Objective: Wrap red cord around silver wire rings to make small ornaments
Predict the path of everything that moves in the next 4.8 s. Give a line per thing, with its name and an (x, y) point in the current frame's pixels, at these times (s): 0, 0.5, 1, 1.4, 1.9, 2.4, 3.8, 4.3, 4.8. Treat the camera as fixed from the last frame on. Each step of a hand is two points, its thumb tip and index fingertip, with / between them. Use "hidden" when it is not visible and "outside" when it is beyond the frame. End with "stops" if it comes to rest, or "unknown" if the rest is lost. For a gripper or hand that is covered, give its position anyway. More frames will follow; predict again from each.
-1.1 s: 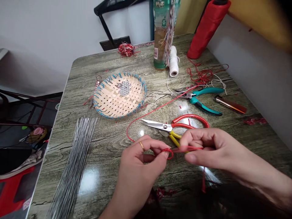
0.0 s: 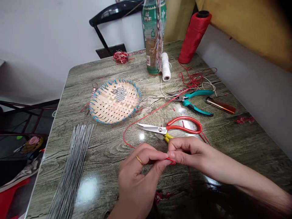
wire ring wrapped with red cord: (171, 161) (159, 150) (161, 153) (160, 153) (165, 163) (162, 161) (167, 158) (163, 162) (162, 162)
left hand: (168, 158)/(171, 161) (157, 150)/(161, 152) (170, 157)/(168, 160) (167, 157)/(162, 161) (167, 155)/(162, 164) (162, 154)/(161, 160) (170, 155)/(164, 155) (162, 156)/(158, 148) (160, 157)/(148, 153)
right hand: (165, 156)/(178, 166) (170, 156)/(168, 154) (171, 156)/(163, 150) (170, 155)/(164, 157) (189, 137)/(188, 151) (174, 132)/(173, 138) (169, 153)/(173, 163) (170, 158)/(176, 171) (170, 159)/(178, 171)

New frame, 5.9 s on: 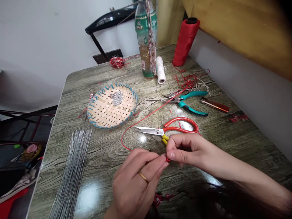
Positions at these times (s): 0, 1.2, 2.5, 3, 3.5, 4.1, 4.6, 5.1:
wire ring wrapped with red cord: (167, 159) (161, 152) (160, 155) (161, 157) (165, 160) (162, 158) (157, 149) (156, 150)
left hand: (162, 165)/(179, 158) (159, 151)/(159, 154) (157, 156)/(162, 156) (156, 157)/(159, 148) (161, 159)/(164, 160) (156, 157)/(167, 154) (151, 149)/(156, 150) (154, 149)/(158, 154)
right hand: (164, 156)/(173, 161) (163, 160)/(165, 158) (168, 157)/(152, 145) (176, 152)/(172, 161) (167, 148)/(169, 156) (158, 165)/(169, 172) (163, 152)/(160, 154) (160, 153)/(159, 153)

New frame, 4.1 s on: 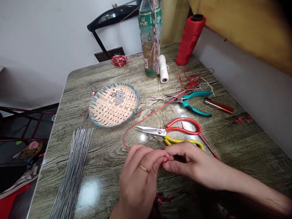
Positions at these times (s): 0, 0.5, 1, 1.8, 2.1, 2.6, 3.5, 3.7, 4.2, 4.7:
wire ring wrapped with red cord: (165, 159) (160, 150) (158, 150) (161, 150) (164, 152) (159, 151) (166, 159) (169, 164) (165, 158) (160, 151)
left hand: (159, 158)/(170, 155) (154, 150)/(159, 151) (157, 150)/(161, 155) (163, 153)/(163, 159) (163, 155)/(164, 157) (156, 151)/(159, 149) (161, 160)/(167, 158) (165, 161)/(167, 163) (163, 158)/(169, 154) (155, 152)/(161, 152)
right hand: (161, 166)/(172, 174) (166, 153)/(163, 155) (162, 154)/(161, 154) (164, 157)/(165, 155) (165, 158)/(170, 163) (176, 160)/(183, 162) (178, 149)/(179, 160) (169, 144)/(175, 154) (162, 159)/(171, 166) (165, 155)/(163, 156)

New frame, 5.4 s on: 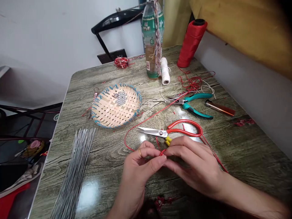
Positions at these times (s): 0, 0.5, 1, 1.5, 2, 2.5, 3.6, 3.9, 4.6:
wire ring wrapped with red cord: (162, 153) (160, 152) (163, 156) (169, 162) (167, 159) (162, 154) (162, 152) (162, 152) (162, 159)
left hand: (165, 157)/(163, 160) (159, 153)/(162, 154) (158, 156)/(164, 147) (165, 159)/(167, 162) (163, 160)/(173, 153) (156, 154)/(160, 152) (163, 155)/(162, 157) (158, 153)/(159, 149) (157, 159)/(161, 158)
right hand: (165, 162)/(166, 157) (174, 156)/(184, 162) (173, 154)/(177, 162) (167, 150)/(175, 158) (163, 154)/(170, 162) (166, 156)/(166, 152) (173, 149)/(179, 158) (168, 153)/(173, 147) (170, 159)/(173, 164)

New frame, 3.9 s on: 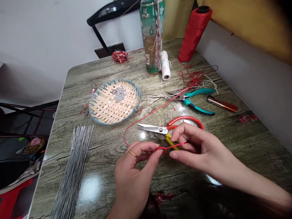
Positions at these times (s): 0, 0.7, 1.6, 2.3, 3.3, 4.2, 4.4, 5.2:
wire ring wrapped with red cord: (162, 150) (162, 156) (164, 157) (167, 159) (164, 150) (163, 150) (160, 147) (164, 155)
left hand: (158, 150)/(159, 146) (157, 156)/(161, 155) (160, 154)/(166, 153) (163, 156)/(166, 158) (162, 151)/(163, 159) (164, 153)/(164, 157) (159, 150)/(161, 152) (160, 152)/(164, 153)
right hand: (168, 150)/(173, 145) (171, 156)/(173, 162) (173, 157)/(164, 139) (167, 148)/(173, 157) (170, 150)/(166, 150) (168, 161)/(180, 165) (169, 158)/(178, 156) (174, 157)/(168, 153)

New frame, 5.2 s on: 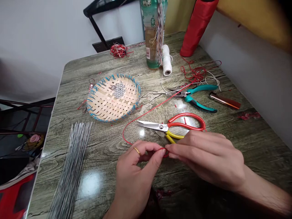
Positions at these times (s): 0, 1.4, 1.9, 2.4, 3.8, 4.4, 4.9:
wire ring wrapped with red cord: (165, 152) (168, 155) (163, 146) (164, 147) (166, 152) (165, 151) (163, 150)
left hand: (161, 149)/(165, 151) (164, 153)/(172, 152) (160, 146)/(162, 148) (166, 148)/(165, 154) (163, 151)/(169, 146) (162, 151)/(166, 148) (160, 149)/(165, 146)
right hand: (176, 154)/(169, 151) (163, 149)/(174, 164) (166, 145)/(166, 151) (167, 155)/(170, 157) (175, 139)/(187, 154) (174, 140)/(166, 133) (171, 150)/(171, 155)

